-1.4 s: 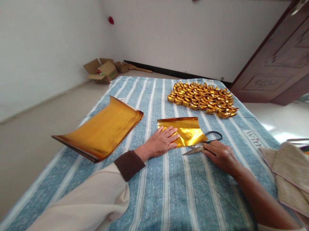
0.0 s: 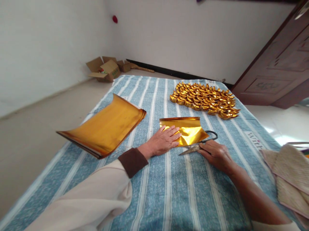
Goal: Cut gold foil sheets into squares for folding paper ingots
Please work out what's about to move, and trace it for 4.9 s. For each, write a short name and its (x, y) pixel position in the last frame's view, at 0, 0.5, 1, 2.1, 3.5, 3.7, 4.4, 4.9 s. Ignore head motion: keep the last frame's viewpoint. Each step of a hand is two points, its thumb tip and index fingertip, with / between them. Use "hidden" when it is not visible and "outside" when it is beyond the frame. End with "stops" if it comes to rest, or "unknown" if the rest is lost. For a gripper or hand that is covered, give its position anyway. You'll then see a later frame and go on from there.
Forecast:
black-handled scissors: (198, 147) (196, 148) (193, 148) (186, 149) (186, 153) (201, 156) (234, 142) (235, 142)
left hand: (178, 143)/(181, 135) (178, 143)/(182, 135) (178, 142)/(182, 135) (179, 142)/(182, 135) (178, 142)/(181, 134) (177, 143)/(181, 134) (178, 149)/(179, 138) (174, 143)/(175, 144)
right hand: (200, 148)/(198, 149) (198, 148)/(196, 150) (194, 148)/(194, 151) (189, 147)/(189, 153) (187, 151)/(189, 156) (203, 155)/(200, 157) (230, 141)/(230, 143) (232, 141)/(233, 145)

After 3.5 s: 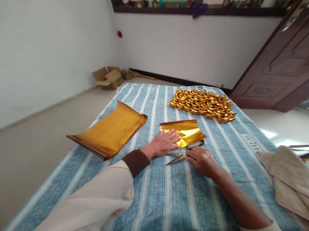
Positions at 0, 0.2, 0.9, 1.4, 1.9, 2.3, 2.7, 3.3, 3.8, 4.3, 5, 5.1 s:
black-handled scissors: (185, 155) (199, 157) (232, 145) (233, 145) (232, 145) (232, 146) (231, 145) (236, 148) stops
small white-backed gold foil sheet: (181, 133) (181, 134) (181, 132) (179, 133) (177, 133) (173, 134) (163, 134) (179, 165) (180, 167) (182, 168) (180, 154) (180, 154)
left hand: (178, 146)/(181, 138) (177, 146)/(181, 138) (178, 152)/(179, 141) (174, 146)/(175, 147) (169, 142)/(170, 144) (165, 142)/(166, 145) (152, 139)/(153, 142) (157, 154)/(163, 158) (163, 151)/(167, 156) (166, 175)/(169, 179) (165, 155)/(165, 141) (165, 154)/(166, 143)
right hand: (186, 154)/(189, 159) (201, 157)/(199, 159) (229, 144)/(229, 146) (230, 144)/(231, 148) (229, 145)/(232, 148) (229, 146)/(232, 148) (229, 146)/(232, 149) (200, 157)/(187, 152) (193, 166)/(186, 168) (197, 170)/(198, 180) (193, 155)/(197, 142) (193, 156)/(196, 142)

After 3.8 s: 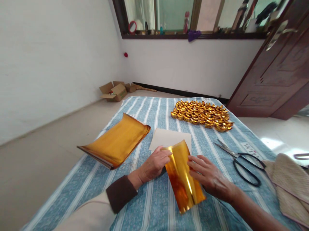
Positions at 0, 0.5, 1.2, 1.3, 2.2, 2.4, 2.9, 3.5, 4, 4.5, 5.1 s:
small white-backed gold foil sheet: (183, 176) (185, 177) (183, 163) stops
left hand: (166, 160)/(170, 164) (170, 184)/(173, 187) (168, 164)/(168, 150) (168, 163)/(169, 152) (186, 189)/(186, 168) (187, 187)/(186, 167) (186, 188)/(186, 167) (192, 186)/(187, 167) (188, 186)/(187, 168) (188, 184)/(187, 167) (189, 192)/(187, 166)
right hand: (195, 174)/(189, 177) (200, 179)/(202, 189) (196, 163)/(199, 151) (196, 165)/(198, 151) (197, 161)/(196, 158) (197, 160)/(195, 158) (197, 161)/(195, 158) (196, 158)/(196, 161) (189, 162)/(186, 160) (189, 163)/(187, 160) (190, 166)/(187, 161)

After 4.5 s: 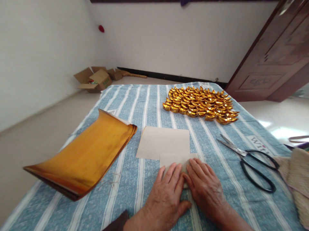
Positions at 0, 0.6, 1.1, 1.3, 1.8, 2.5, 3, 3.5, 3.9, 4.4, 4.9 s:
left hand: (189, 199)/(186, 176) (190, 210)/(186, 175) (188, 207)/(184, 174) (181, 185)/(185, 173) (181, 182)/(183, 167) (177, 194)/(182, 174) (167, 196)/(183, 177) (165, 199)/(186, 184) (171, 191)/(181, 179) (181, 179)/(182, 158) (185, 169)/(188, 153)
right hand: (189, 175)/(186, 167) (190, 177)/(186, 167) (189, 180)/(188, 166) (189, 181)/(187, 166) (190, 181)/(187, 166) (201, 180)/(194, 165) (207, 182)/(197, 166) (181, 180)/(179, 163) (217, 173)/(214, 163) (245, 162)/(245, 164) (247, 163)/(245, 165)

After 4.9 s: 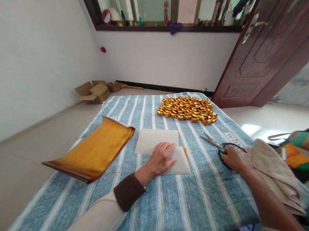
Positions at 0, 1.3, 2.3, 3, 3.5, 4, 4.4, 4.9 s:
black-handled scissors: (222, 148) (210, 159) (207, 171) (203, 169) (206, 166) (206, 166) (207, 167) (210, 170)
left hand: (175, 160)/(176, 147) (172, 158)/(177, 143) (181, 177)/(187, 170) (183, 173)/(187, 167) (185, 171)/(189, 164) stops
right hand: (226, 154)/(224, 157) (213, 165)/(220, 172) (212, 176)/(218, 181) (208, 174)/(214, 178) (209, 171)/(215, 176) (210, 171)/(213, 176) (211, 172)/(213, 177) (214, 175)/(216, 181)

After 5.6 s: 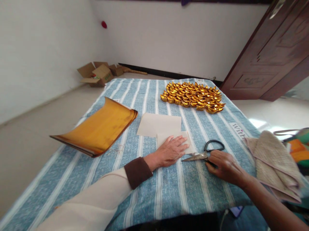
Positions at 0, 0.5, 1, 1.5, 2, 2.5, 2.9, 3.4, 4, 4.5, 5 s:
black-handled scissors: (205, 156) (203, 155) (206, 156) (210, 149) (210, 149) (205, 146) (208, 149) (204, 147) (201, 148) (201, 149) (197, 149)
small white-backed gold foil sheet: (175, 144) (175, 144) (176, 143) (182, 136) stops
left hand: (184, 153)/(188, 147) (185, 153)/(188, 147) (186, 151)/(190, 145) (190, 141)/(193, 136) (184, 144)/(188, 139) stops
right hand: (209, 160)/(211, 166) (207, 159)/(210, 167) (211, 160)/(213, 167) (214, 154)/(217, 159) (214, 153)/(217, 159) (209, 149)/(211, 155) (211, 153)/(213, 158) (206, 150)/(209, 156) (205, 151)/(208, 156) (205, 153)/(208, 159) (202, 153)/(206, 160)

